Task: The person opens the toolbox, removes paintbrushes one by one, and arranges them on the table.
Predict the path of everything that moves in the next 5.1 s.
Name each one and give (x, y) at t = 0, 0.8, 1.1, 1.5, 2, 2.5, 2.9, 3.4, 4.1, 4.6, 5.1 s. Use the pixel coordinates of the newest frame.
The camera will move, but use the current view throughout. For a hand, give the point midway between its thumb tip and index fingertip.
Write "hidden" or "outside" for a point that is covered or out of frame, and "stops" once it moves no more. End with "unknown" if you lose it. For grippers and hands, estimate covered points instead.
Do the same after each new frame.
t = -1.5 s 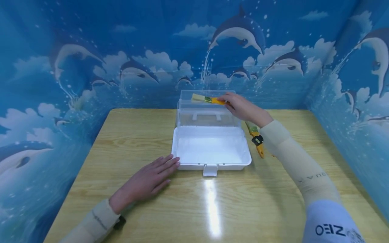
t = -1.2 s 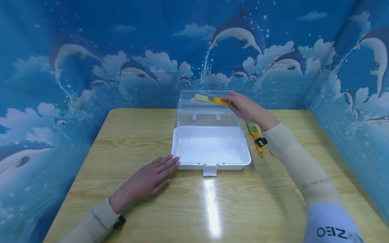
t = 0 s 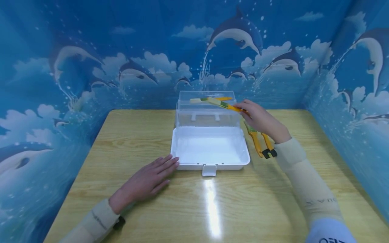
paintbrush with yellow handle: (229, 107) (235, 110) (240, 111) (243, 114) (247, 118) (252, 123) (255, 125) (260, 127) (269, 129) (273, 130) (277, 132)
right hand: (236, 111) (241, 113) (245, 115) (247, 118) (251, 122) (256, 128) (258, 129) (263, 131) (271, 134) (275, 135) (278, 136)

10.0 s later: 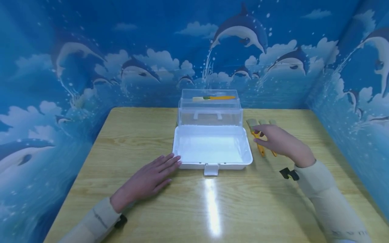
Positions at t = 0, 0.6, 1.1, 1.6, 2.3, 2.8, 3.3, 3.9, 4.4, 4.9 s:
right hand: (252, 137) (234, 127) (224, 113) (223, 100) (221, 94) (217, 96) (216, 98) (217, 97) stops

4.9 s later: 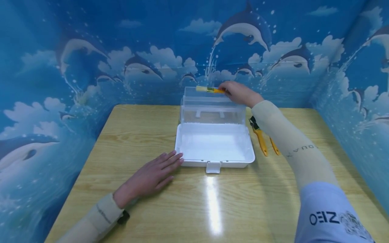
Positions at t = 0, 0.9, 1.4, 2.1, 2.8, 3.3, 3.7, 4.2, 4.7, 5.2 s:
paintbrush with yellow handle: (218, 90) (218, 92) (221, 90) (227, 91) (239, 94) (246, 101) (249, 105) (256, 109) (265, 112) (274, 117)
right hand: (220, 92) (221, 93) (225, 92) (230, 93) (243, 97) (250, 104) (254, 108) (259, 112) (268, 115) (278, 120)

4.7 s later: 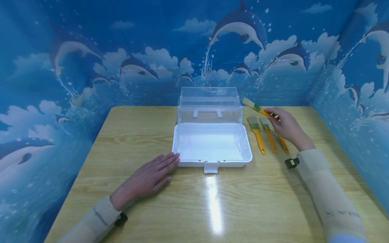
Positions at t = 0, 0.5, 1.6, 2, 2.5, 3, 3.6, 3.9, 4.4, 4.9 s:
paintbrush with yellow handle: (262, 111) (271, 116) (280, 121) (282, 123) (287, 124) (290, 127) (292, 130) stops
right hand: (265, 114) (275, 119) (283, 125) (286, 126) (289, 128) (292, 130) (294, 134) stops

